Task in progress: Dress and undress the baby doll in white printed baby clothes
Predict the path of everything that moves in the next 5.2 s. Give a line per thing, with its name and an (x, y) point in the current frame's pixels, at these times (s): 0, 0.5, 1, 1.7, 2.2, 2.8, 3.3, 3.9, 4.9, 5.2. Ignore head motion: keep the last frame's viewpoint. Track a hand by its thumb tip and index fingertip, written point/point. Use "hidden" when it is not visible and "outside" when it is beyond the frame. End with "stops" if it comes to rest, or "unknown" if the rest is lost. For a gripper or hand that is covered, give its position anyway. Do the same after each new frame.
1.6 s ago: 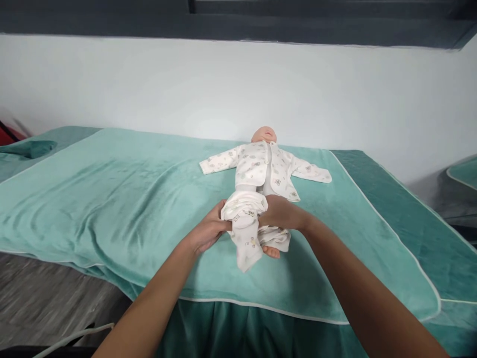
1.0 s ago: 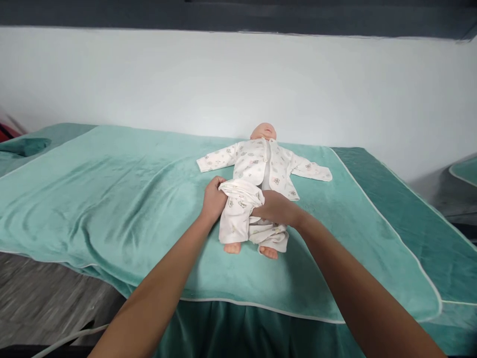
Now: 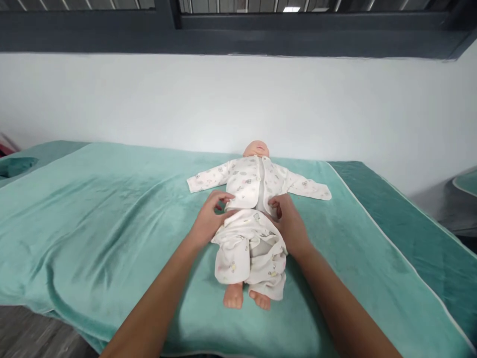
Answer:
white printed baby pants: (250, 251) (250, 251) (250, 251) (250, 251) (249, 258) (248, 250) (250, 243) (248, 235) (246, 232) (249, 230)
left hand: (237, 208)/(235, 199) (241, 187)/(242, 188) unknown
right hand: (263, 208)/(272, 204) (259, 196)/(262, 203) (331, 197)/(334, 199) (306, 214)/(304, 217) (276, 243)/(279, 243) (277, 231)/(282, 235) (285, 205)/(288, 209) (274, 197)/(276, 207) (265, 202)/(265, 196) (266, 197)/(264, 196)

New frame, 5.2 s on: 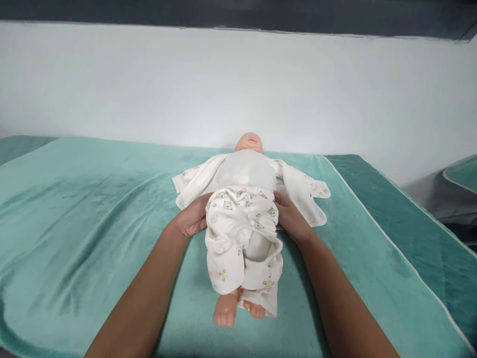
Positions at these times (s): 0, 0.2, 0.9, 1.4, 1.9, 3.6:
left hand: (226, 201)/(231, 198) (227, 198)/(233, 200) (222, 212)/(228, 198) (218, 191)/(215, 184) (226, 192)/(222, 190) (225, 169)/(221, 170)
right hand: (261, 200)/(258, 198) (257, 207)/(257, 206) (272, 197)/(275, 196) (272, 196)/(273, 191) (273, 197)/(275, 193) (265, 165)/(271, 173)

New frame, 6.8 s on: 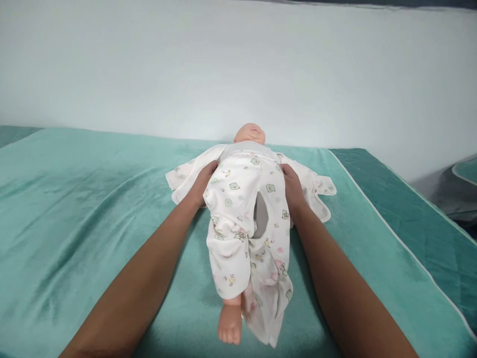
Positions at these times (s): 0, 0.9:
right hand: (275, 165)/(276, 174) (264, 152)/(267, 160)

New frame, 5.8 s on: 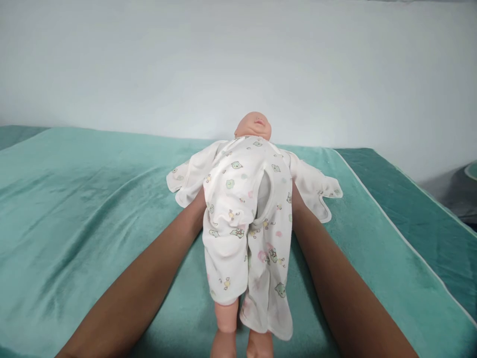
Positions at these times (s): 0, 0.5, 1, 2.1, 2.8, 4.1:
white printed baby pants: (247, 223) (248, 213) (246, 213) (244, 233) (253, 226) (249, 238)

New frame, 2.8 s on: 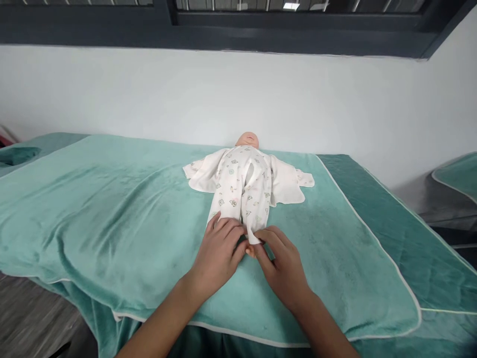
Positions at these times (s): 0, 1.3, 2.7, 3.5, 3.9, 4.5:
white printed baby pants: (243, 191) (241, 205) (244, 206) (239, 205) stops
left hand: (245, 239)/(248, 239) (207, 213)/(214, 207) (225, 200)/(219, 207) (199, 181)/(191, 181) (197, 178)/(193, 183) (198, 173)/(195, 183)
right hand: (258, 240)/(254, 241) (273, 228)/(266, 228) (265, 212)/(260, 214) (295, 192)/(300, 199) (258, 178)/(264, 184) (234, 148)/(238, 151)

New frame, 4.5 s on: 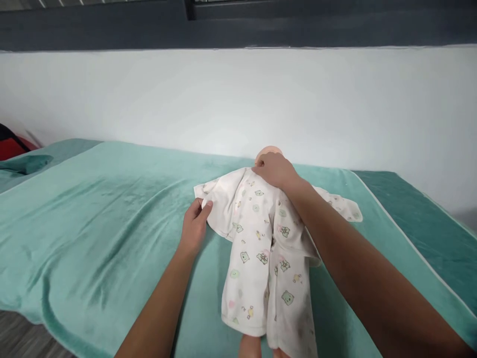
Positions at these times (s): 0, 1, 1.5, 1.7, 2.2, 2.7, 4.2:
left hand: (210, 201)/(206, 213) (254, 225)/(253, 232) (279, 243)/(277, 248) (267, 190)/(269, 197) (275, 169)/(275, 171) (281, 164)/(279, 166) (270, 185)/(269, 184)
right hand: (256, 168)/(260, 171) (250, 183)/(242, 184) (288, 171)/(289, 175) (279, 171)/(291, 179) (285, 168)/(287, 173) (283, 165)/(279, 166) (276, 191)/(284, 196)

